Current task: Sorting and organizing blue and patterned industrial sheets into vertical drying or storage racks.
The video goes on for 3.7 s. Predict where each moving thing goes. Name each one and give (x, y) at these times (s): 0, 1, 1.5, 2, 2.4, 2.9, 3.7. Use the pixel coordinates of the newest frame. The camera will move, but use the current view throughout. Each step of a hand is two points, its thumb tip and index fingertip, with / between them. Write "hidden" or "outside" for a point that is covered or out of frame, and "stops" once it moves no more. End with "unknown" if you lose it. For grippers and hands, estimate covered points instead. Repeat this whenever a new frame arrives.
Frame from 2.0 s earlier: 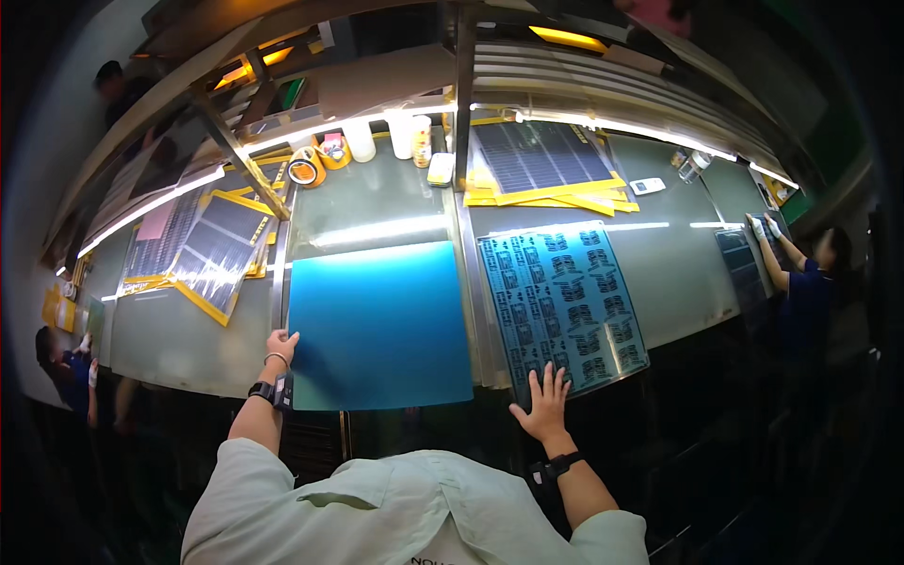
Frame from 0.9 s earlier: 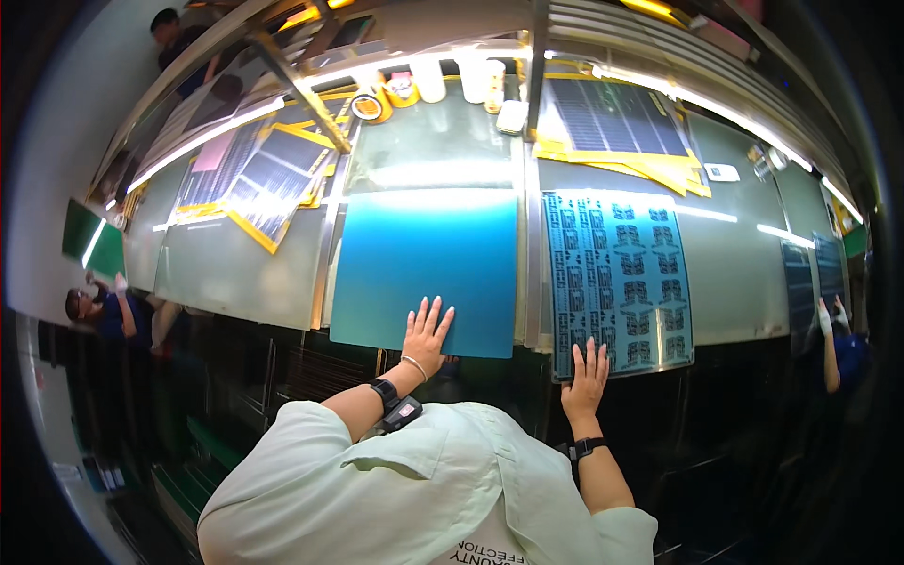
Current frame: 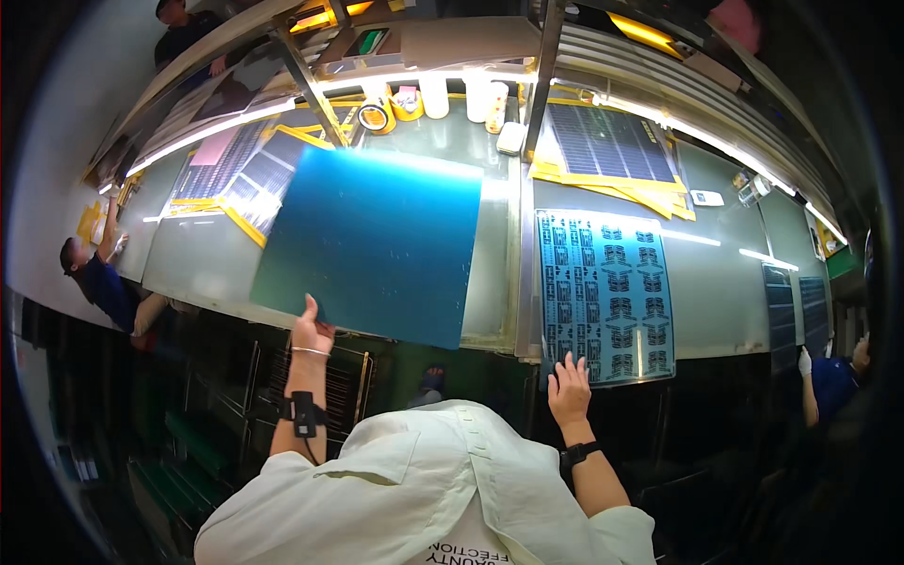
blue coated board: (374, 243) (397, 269) stops
blue coated board: (607, 297) (606, 280) (606, 271) stops
transparent circuit pattern film: (607, 297) (665, 243) (536, 287) (409, 295) (407, 286) (420, 290) (421, 287)
left hand: (307, 294)/(320, 292) (571, 338)/(571, 297) (468, 266)/(472, 272) (331, 273)/(334, 274) (336, 252)/(340, 253) (359, 236)/(343, 217) (359, 229)/(349, 214)
right hand: (553, 376)/(560, 365) (728, 343)/(726, 329) (612, 382)/(612, 370) (510, 367)/(511, 370) (509, 362)/(513, 367) (520, 372)/(524, 374) (509, 295)/(513, 268)

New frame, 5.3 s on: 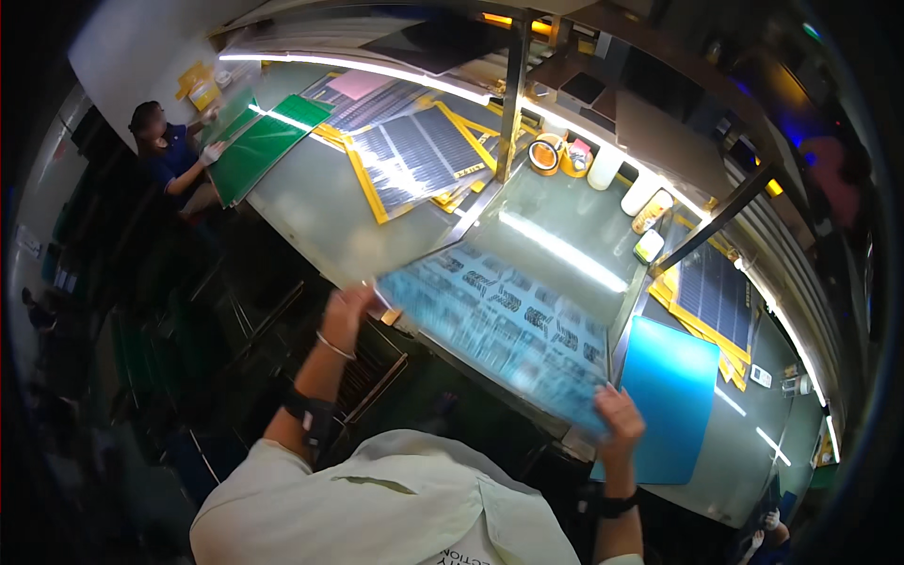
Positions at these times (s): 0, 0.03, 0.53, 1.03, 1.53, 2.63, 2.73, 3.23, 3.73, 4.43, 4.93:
blue coated board: (497, 328) (507, 324) (519, 339) (527, 335) stops
blue coated board: (667, 398) (667, 398) (660, 406) (633, 434) (665, 429) (645, 422) (655, 423) stops
transparent film with bold black pattern: hidden hidden hidden hidden (665, 431) (724, 409) (705, 394) (549, 341) (522, 333) (518, 334) (517, 342)
left hand: (377, 295)/(389, 299) (378, 289)/(393, 283) (483, 378)/(480, 334) (506, 368)/(500, 324) (640, 402)/(647, 429) (613, 430)/(591, 429) (612, 424)/(598, 432) (499, 304)/(499, 307) (472, 271)/(471, 274) (469, 275)/(468, 277) (494, 247)/(489, 237)
right hand: (595, 416)/(594, 401) (617, 406)/(616, 394) (635, 428)/(657, 419) (637, 512)/(631, 504) (632, 505)/(645, 487) (702, 532)/(704, 531) (685, 536)/(691, 532) (562, 456)/(570, 452) (530, 448)/(537, 454) (532, 449)/(538, 456) (535, 458)/(542, 464)

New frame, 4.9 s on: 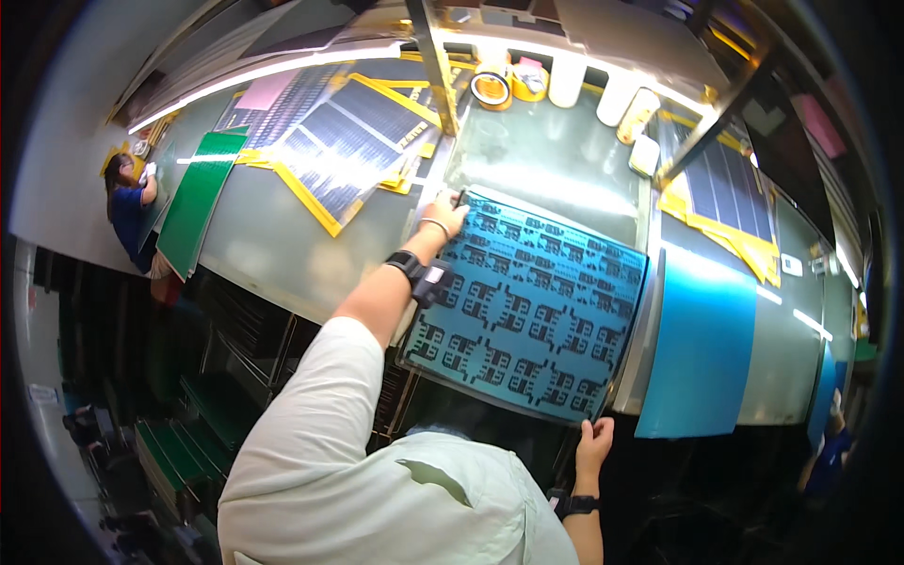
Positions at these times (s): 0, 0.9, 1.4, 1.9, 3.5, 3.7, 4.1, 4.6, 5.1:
blue coated board: (528, 305) (528, 305) (528, 305) (529, 304) (782, 135) (782, 135) hidden hidden hidden
blue coated board: (702, 346) (702, 346) (702, 346) (702, 346) (702, 346) (686, 337) (666, 326) (645, 433) outside
left hand: (461, 209)/(453, 199) (473, 207)/(468, 183) (476, 210)/(470, 184) (454, 246)/(437, 217) (539, 379)/(540, 377) (528, 388)/(526, 388) (545, 375)/(538, 376) (580, 353)/(572, 357) (505, 392)/(502, 383)
right hand: (585, 421)/(594, 426) (601, 376)/(623, 349) (629, 279)/(650, 259) (575, 447)/(589, 431) (776, 314)/(783, 311) (716, 402)/(729, 403) (676, 411)/(685, 414) (620, 509)/(619, 498) outside

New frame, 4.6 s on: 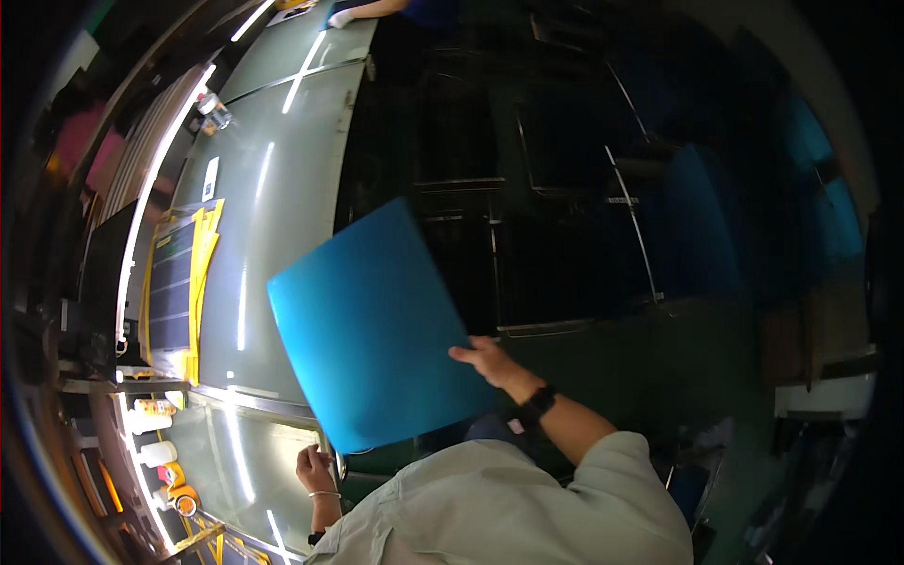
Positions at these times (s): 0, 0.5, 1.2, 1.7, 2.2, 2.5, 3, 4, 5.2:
blue coated board: (381, 332) (625, 242) (576, 278) (574, 275) (568, 269) (564, 266) hidden hidden hidden
metal rack full of dark blue boards: hidden (442, 275) (442, 275) (442, 275) (442, 275) (442, 275) (442, 275) (462, 263) (431, 291)
left hand: (311, 447)/(320, 448) (390, 466)/(386, 465) (433, 467)/(432, 472) (435, 465)/(436, 472) (436, 466)/(437, 472) (439, 462)/(440, 469) (426, 478)/(423, 482) (542, 487)/(518, 497) (582, 473)/(566, 490)
right hand: (455, 350)/(448, 349) (643, 297)/(641, 297) (597, 309)/(596, 313) (589, 304)/(588, 305) unknown

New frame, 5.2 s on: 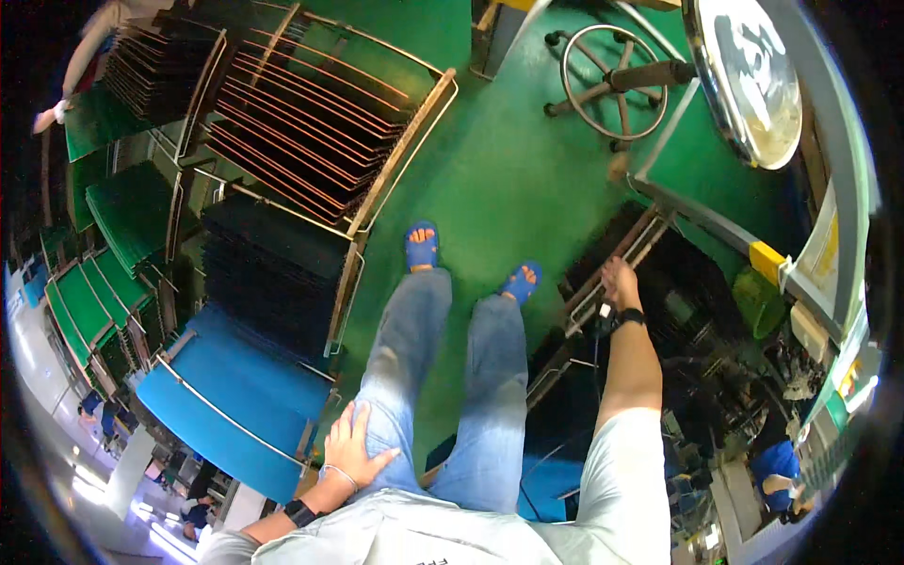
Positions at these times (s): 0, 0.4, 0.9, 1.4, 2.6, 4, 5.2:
metal rack full of dark blue boards: (678, 325) (674, 307) (672, 318) (674, 318) (661, 334) (564, 307) (549, 317)
left hand: (395, 457)/(364, 409) (391, 456)/(360, 408) (385, 451)/(358, 402) (414, 455)/(379, 413) (401, 452)/(366, 409) (371, 449)/(342, 408) (384, 490)/(365, 465)
right hand: (616, 258)/(611, 255) (597, 252)/(615, 247) (574, 256)/(613, 267) (572, 253)/(610, 263) (590, 281)/(583, 288) (441, 279)/(445, 276) (443, 344)/(448, 342)

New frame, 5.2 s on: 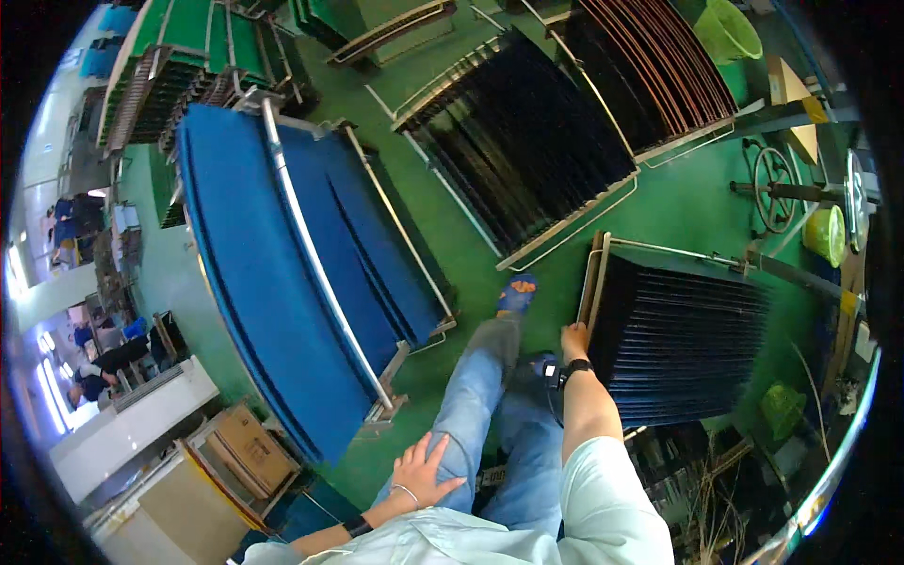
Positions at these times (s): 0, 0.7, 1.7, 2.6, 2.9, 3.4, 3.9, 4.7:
metal rack full of dark blue boards: (675, 332) (634, 379) (458, 435) (363, 459) (346, 458) (316, 449) (274, 434) (219, 392)
left hand: (461, 482)/(442, 438) (285, 477)/(287, 471) (224, 445)/(228, 441) (184, 411)/(186, 406) (169, 381)/(171, 378) (170, 355)/(173, 348) (150, 305)/(154, 299) (139, 234)/(145, 224)
right hand: (568, 326)/(570, 327) (542, 388)/(548, 385) (399, 449)/(402, 449) (328, 469)/(331, 470) (299, 463)/(301, 463) (265, 441)/(267, 441) (227, 400)/(230, 400) (191, 358)/(196, 356)

